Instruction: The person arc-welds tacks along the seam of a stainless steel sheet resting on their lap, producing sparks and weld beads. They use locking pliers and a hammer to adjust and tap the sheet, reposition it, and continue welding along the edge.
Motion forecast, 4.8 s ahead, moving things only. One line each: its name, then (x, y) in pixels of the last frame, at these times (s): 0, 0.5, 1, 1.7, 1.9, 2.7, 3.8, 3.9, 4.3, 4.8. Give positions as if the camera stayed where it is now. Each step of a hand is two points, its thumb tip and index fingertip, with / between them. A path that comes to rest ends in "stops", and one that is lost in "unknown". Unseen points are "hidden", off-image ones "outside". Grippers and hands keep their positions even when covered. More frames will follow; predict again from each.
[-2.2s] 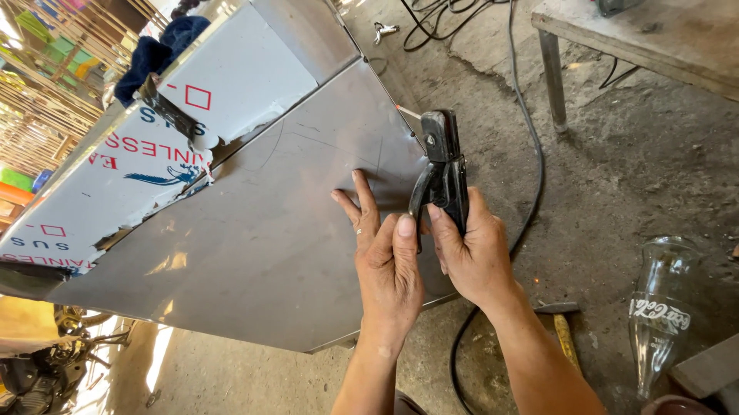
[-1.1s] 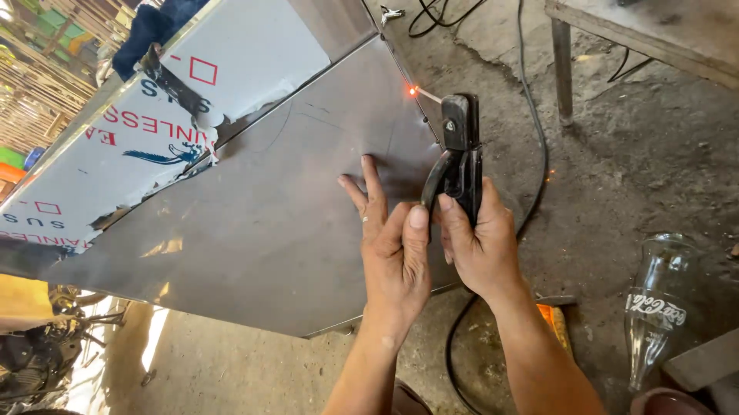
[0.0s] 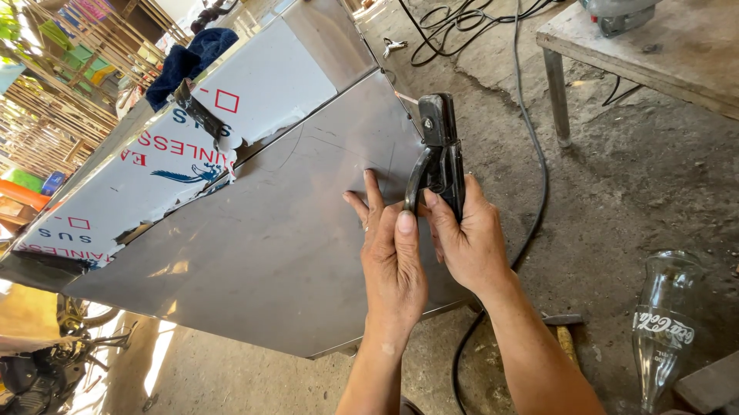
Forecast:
black welding electrode holder with cable: (440, 152) (444, 159) (428, 291) (402, 329) (411, 320) (415, 319) (398, 313) (400, 317) (403, 316) (423, 323)
large hammer with worn yellow and black handle: (566, 344) (566, 344) (566, 344) (603, 339) (606, 337) (353, 225) (409, 253) (429, 258) (489, 255) (510, 264)
left hand: (407, 215)/(424, 212) (411, 222)/(426, 222) (409, 332)/(406, 346) (371, 358)/(366, 382) (381, 348)/(378, 366) (386, 343)/(389, 343) (374, 340)/(359, 367) (374, 339)/(359, 369) (374, 341)/(362, 377) (395, 342)/(382, 373)
right hand: (429, 196)/(434, 201) (435, 206)/(436, 206) (538, 244)/(535, 257) (596, 357)/(625, 357) (602, 338)/(622, 340) (478, 147)/(489, 108) (474, 238)/(503, 216) (476, 244)/(502, 222) (517, 235)/(526, 208) (517, 235)/(522, 206)

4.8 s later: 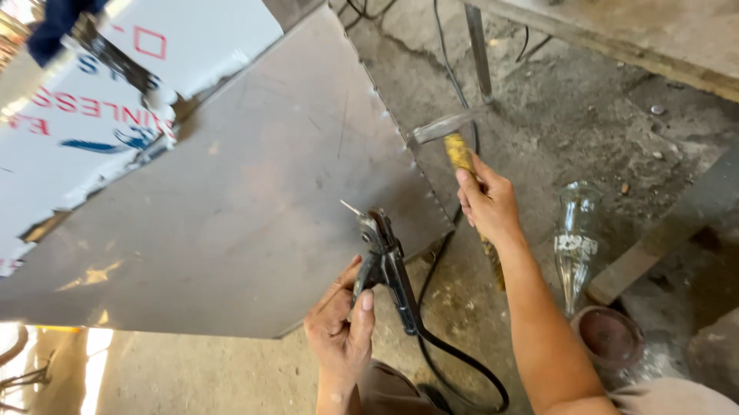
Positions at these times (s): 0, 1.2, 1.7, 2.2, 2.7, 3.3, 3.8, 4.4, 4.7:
black welding electrode holder with cable: (387, 264) (405, 258) (411, 262) (409, 262) (403, 259) (393, 268) (397, 278) (396, 268) (406, 262)
large hammer with worn yellow and black handle: (468, 179) (456, 150) (458, 142) (453, 125) (438, 103) (421, 84) (406, 49) (412, 78) (417, 82)
left hand: (364, 286)/(354, 318) (385, 280)/(371, 303) (392, 288)/(375, 318) (391, 289)/(378, 312) (385, 287)/(368, 313) (379, 295)/(361, 318) (384, 303)/(362, 327) (385, 294)/(365, 318) (394, 286)/(371, 312)
right hand: (458, 175)/(459, 149) (443, 148)/(446, 118) (442, 135)/(448, 103) (435, 122)/(442, 86) (429, 86)/(434, 44) (407, 51)/(407, 6) outside (415, 38)/outside (418, 58)/outside

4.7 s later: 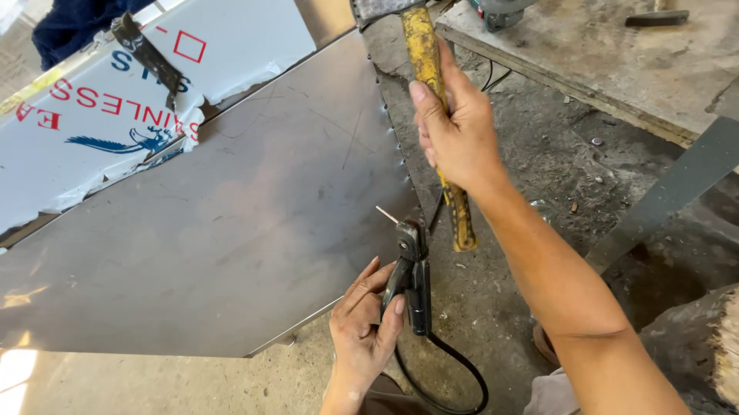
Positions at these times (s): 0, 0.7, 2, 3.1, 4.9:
black welding electrode holder with cable: (412, 271) (422, 274) (546, 119) outside outside
large hammer with worn yellow and black handle: (435, 104) (460, 64) (501, 233) hidden hidden
left hand: (401, 295)/(378, 321) (410, 296)/(390, 318) (425, 38)/(400, 80) unknown
right hand: (430, 83)/(454, 26) (413, 12)/outside (506, 256)/(510, 246) (650, 113)/(635, 125) (364, 222)/(378, 219)

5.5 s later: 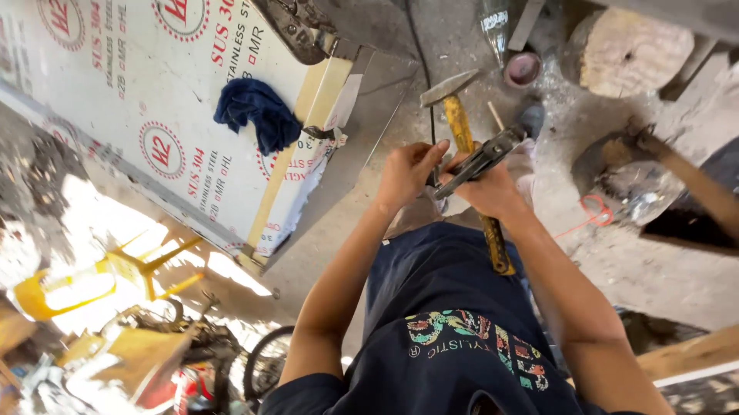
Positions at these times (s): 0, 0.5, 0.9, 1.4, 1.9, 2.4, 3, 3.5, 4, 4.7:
black welding electrode holder with cable: (480, 161) (534, 162) (529, 181) (471, 142) (505, 122) (514, 117) (497, 134) (481, 163) (468, 169) (496, 92)
large hammer with worn yellow and black handle: (470, 159) (460, 102) (386, 107) (254, 138) (263, 122) (267, 152) (267, 152) (267, 152) (267, 152) (257, 112)
left hand: (442, 144)/(436, 153) (462, 84)/(460, 94) (401, 112)/(391, 101) (264, 125)/(263, 130) (267, 117)/(248, 115) (288, 62)/(279, 21) (275, 23)/(275, 16) (288, 32)/(282, 5) (300, 36)/(281, 8) (265, 103)/(243, 93)
right hand: (445, 180)/(448, 175) (489, 174)/(487, 153) (492, 194)/(496, 194) (457, 163)/(458, 168) (485, 146)/(491, 148) (496, 144)/(503, 146) (479, 161)/(487, 158) (467, 184)/(474, 184) (458, 189)/(465, 188) (492, 126)/(488, 116)

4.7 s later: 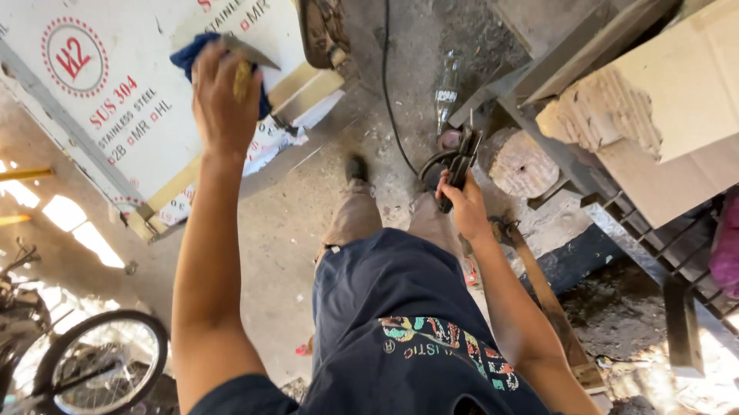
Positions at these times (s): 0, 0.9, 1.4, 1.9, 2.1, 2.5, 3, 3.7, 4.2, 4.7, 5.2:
black welding electrode holder with cable: (460, 161) outside outside outside outside outside outside outside hidden hidden hidden
large hammer with worn yellow and black handle: (241, 81) (248, 129) (235, 153) (205, 162) stops
teal angle grinder with large cutting disc: hidden outside outside outside outside outside outside (391, 39) (421, 176) (479, 219) (482, 165)
left hand: (256, 77)/(240, 57) (202, 127)/(191, 124) (202, 108)/(193, 105) outside outside outside/(241, 3) outside/(248, 5) outside (364, 177)/(372, 142) (437, 242)/(434, 221) (491, 231)/(474, 205)
right hand: (445, 186)/(445, 176) outside outside outside outside outside outside (374, 43)/(395, 21) (396, 158)/(422, 127) (434, 229)/(438, 221) (489, 172)/(471, 162)

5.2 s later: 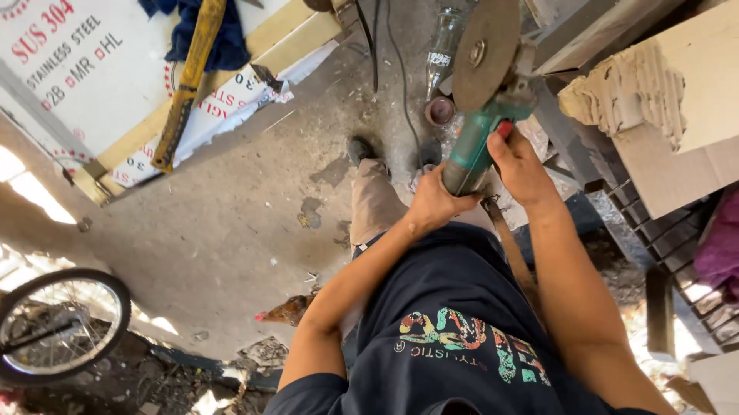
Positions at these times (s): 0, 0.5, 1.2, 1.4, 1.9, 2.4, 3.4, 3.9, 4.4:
teal angle grinder with large cutting disc: (482, 129) (461, 120) (448, 111) (449, 109) (441, 103) (435, 98) (437, 97) (436, 93) (450, 76)
left hand: (481, 198)/(466, 171) (493, 184)/(484, 178) (486, 170)/(469, 164) (493, 166)/(476, 159) (473, 141)/(438, 105) (466, 137)/(423, 102) (464, 131)/(423, 96) (465, 129)/(423, 94) (474, 130)/(425, 89)
right hand: (492, 136)/(471, 125) (480, 109)/(454, 116) (462, 105)/(437, 108) (463, 95)/(441, 103) (427, 114)/(431, 98) (423, 104)/(430, 93) (423, 104)/(428, 90) (422, 101)/(429, 87) (469, 59)/(448, 63)

